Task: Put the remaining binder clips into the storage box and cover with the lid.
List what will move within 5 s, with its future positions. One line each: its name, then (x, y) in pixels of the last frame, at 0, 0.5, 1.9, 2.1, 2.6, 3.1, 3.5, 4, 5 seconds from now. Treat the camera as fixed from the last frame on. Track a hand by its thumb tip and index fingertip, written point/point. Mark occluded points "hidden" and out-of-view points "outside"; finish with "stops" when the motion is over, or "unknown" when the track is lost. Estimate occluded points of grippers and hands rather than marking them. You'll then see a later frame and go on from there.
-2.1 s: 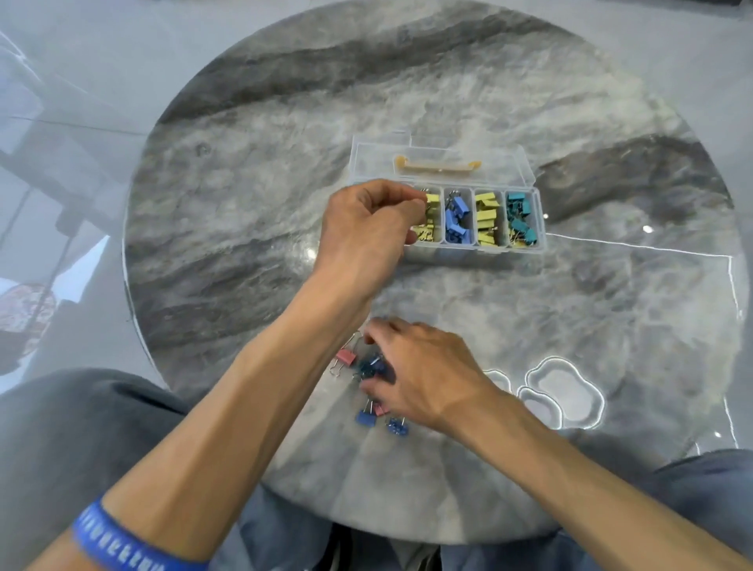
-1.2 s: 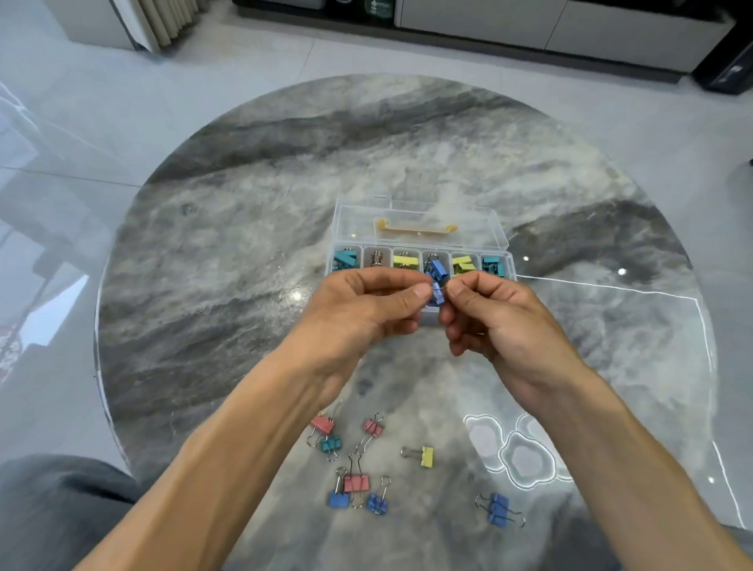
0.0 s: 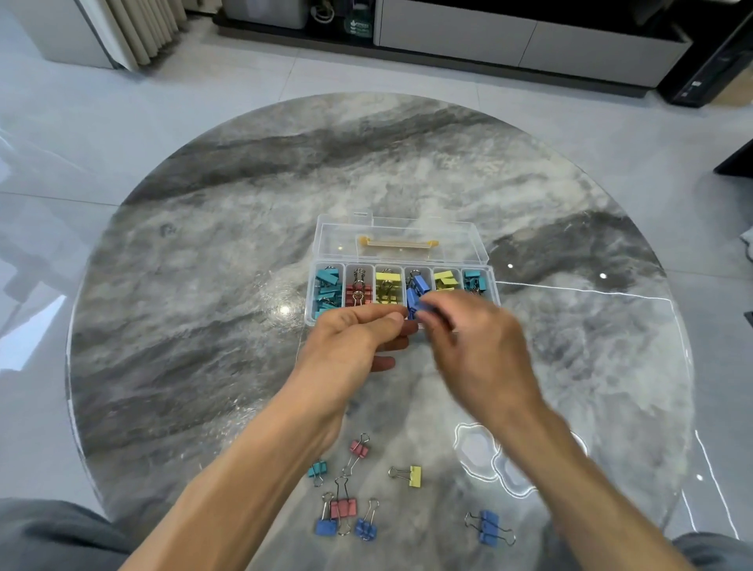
small blue binder clip: (421, 306) (493, 275) (502, 274) (484, 283) (484, 277) (484, 271) (482, 278) stops
small yellow binder clip: (413, 476) (413, 476) (413, 476) (413, 476) (413, 476) (413, 476) (413, 476) (413, 476) (422, 424)
left hand: (399, 320)/(416, 310) (372, 300)/(385, 287) (381, 302)/(393, 290) (381, 302)/(393, 290) (381, 302)/(393, 290) (380, 302)/(394, 290) (380, 302)/(394, 290) (387, 297)/(399, 285) (418, 426)/(412, 429)
right hand: (423, 307)/(422, 305) (493, 280)/(491, 274) (495, 261)/(499, 274) (482, 276)/(485, 284) (467, 286)/(477, 278) (487, 249)/(493, 267) (490, 257)/(491, 261) (477, 273)/(489, 262) (428, 430)/(433, 423)

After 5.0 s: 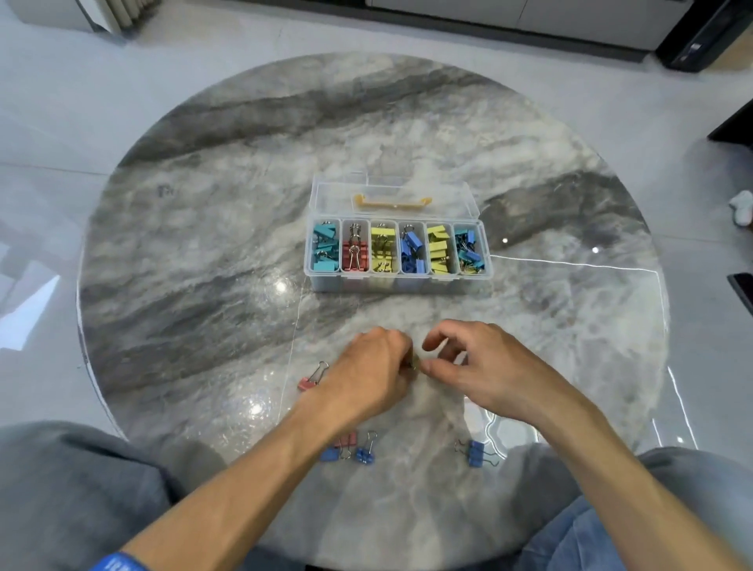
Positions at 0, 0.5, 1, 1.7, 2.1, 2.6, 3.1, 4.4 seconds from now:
small yellow binder clip: (415, 363) (440, 295) (481, 233) (470, 264) (466, 264) (467, 275) (467, 275) hidden
large blue binder clip: (475, 453) (475, 453) (475, 453) (475, 453) (475, 453) (475, 453) (434, 400) (422, 295)
left hand: (412, 365)/(407, 367) (427, 308)/(429, 311) (412, 354)/(399, 331) (411, 353)/(401, 327) (415, 346)/(407, 320) (364, 379)/(375, 388) (377, 358)/(387, 346) (422, 306)/(415, 288)
right hand: (421, 363)/(426, 358) (440, 301)/(444, 302) (480, 238)/(486, 242) (474, 260)/(473, 265) (480, 256)/(466, 263) (456, 453)/(476, 422) (436, 389)/(436, 388) (427, 278)/(405, 287)

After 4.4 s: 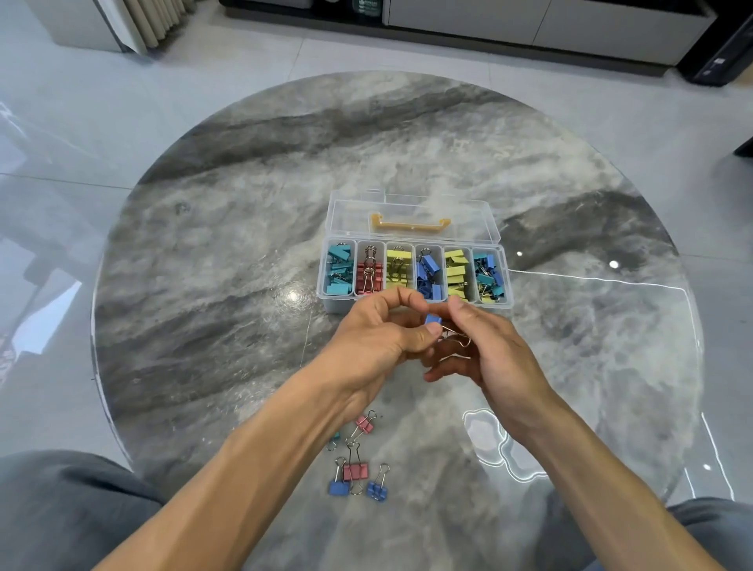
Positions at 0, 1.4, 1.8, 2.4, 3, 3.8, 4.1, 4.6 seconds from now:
large blue binder clip: (438, 325) (429, 291) stops
small pink binder clip: (365, 424) (365, 424) (362, 409) (421, 291) (436, 277) (429, 260) (522, 252) (499, 261)
left hand: (438, 337)/(432, 318) (378, 296)/(393, 286) (380, 286)/(393, 277) (407, 263)/(429, 280) (428, 274)/(429, 279) (421, 274)/(423, 266) (406, 268)/(412, 260) (413, 280)/(416, 261)
right hand: (443, 307)/(420, 316) (352, 401)/(361, 386) (351, 409)/(359, 404) (429, 287)/(424, 297) (440, 263)/(442, 276) (423, 267)/(425, 266) (514, 237)/(520, 254) (499, 256)/(518, 277)

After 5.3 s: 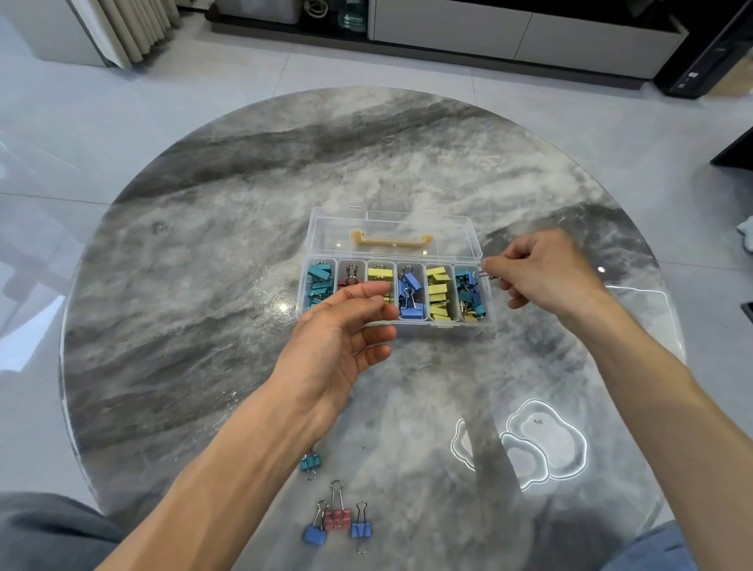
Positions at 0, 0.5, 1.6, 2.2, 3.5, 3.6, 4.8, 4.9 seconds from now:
small pink binder clip: (485, 273) (479, 280) (479, 289) stops
large pink binder clip: (338, 518) (338, 518) (338, 518) (353, 453) (384, 319) (381, 325) (350, 298) (349, 297)
left hand: (385, 300)/(394, 284) (382, 301)/(394, 286) (363, 388)/(373, 388) (312, 399)/(313, 403) (386, 313)/(383, 295) (377, 308)/(380, 305) (326, 294)/(343, 283) (328, 284)/(347, 277)
right hand: (484, 262)/(498, 280) (470, 276)/(497, 296) (405, 423)/(431, 410) (342, 444)/(352, 426) (391, 315)/(387, 310) (376, 332)/(372, 319) (401, 316)/(395, 316) (397, 316)/(390, 319)

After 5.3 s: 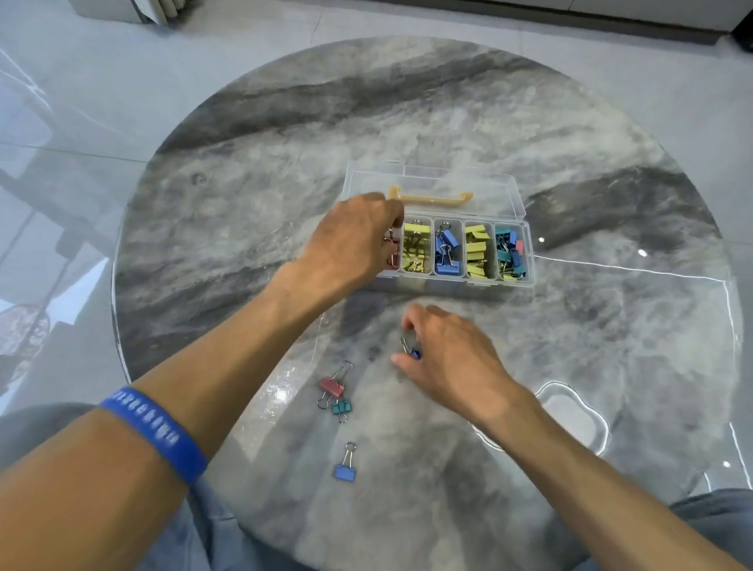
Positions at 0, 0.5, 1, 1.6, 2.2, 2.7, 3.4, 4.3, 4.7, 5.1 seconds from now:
small blue binder clip: (414, 352) (398, 295) (424, 255) (423, 281) (516, 259) (502, 249) stops
large pink binder clip: (333, 387) (333, 387) (333, 387) (333, 387) (333, 387) (333, 387) hidden (442, 291) (437, 277) (433, 262)
small teal binder clip: (341, 407) (341, 407) (341, 407) (341, 407) (341, 407) (341, 407) (338, 404) (448, 272) (428, 248) (427, 250)
left hand: (392, 239)/(394, 222) (424, 307)/(424, 299) (413, 270)/(431, 273) (424, 264)/(421, 294) (410, 254)/(409, 258) (412, 256)/(411, 261) (380, 300)/(386, 303) (429, 272)/(431, 261) (421, 258)/(416, 272) (416, 257)/(414, 262)
right hand: (395, 341)/(407, 329) (403, 296)/(402, 280) (423, 274)/(425, 259) (426, 289)/(422, 301) (517, 246)/(523, 263) (513, 246)/(506, 238) (339, 414)/(327, 385) (435, 248)/(427, 256) (434, 242)/(427, 238) (426, 258)/(433, 232)

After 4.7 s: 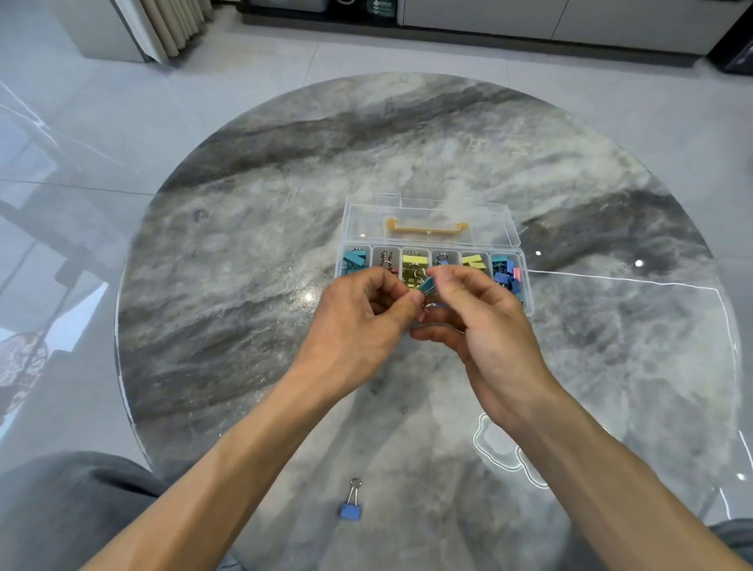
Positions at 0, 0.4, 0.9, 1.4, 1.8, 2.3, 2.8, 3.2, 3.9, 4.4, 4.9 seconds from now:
large pink binder clip: (437, 314) (432, 300) (426, 283) (422, 310) (430, 309) (400, 284) (423, 253) (385, 278) (385, 278) hidden hidden
small teal binder clip: (427, 286) (426, 288) (427, 300) (430, 277) (448, 270) (456, 338) hidden hidden (434, 308) (429, 303) hidden
left hand: (421, 295)/(417, 309) (416, 295)/(414, 299) (414, 302)/(420, 304) (419, 296)/(424, 293) (438, 295)/(436, 288) (399, 287)/(394, 280) (347, 252)/(356, 249) (361, 262)/(369, 251) (433, 319)/(445, 295) (431, 315)/(424, 308) (420, 305)/(413, 284)
right hand: (433, 280)/(426, 276) (426, 295)/(431, 271) (433, 297)/(429, 276) (444, 284)/(430, 268) (463, 269)/(452, 251) (435, 320)/(434, 318) (417, 258)/(412, 256) (404, 232)/(400, 239) (438, 308)/(439, 283) (436, 307)/(429, 284) (421, 315)/(418, 293)

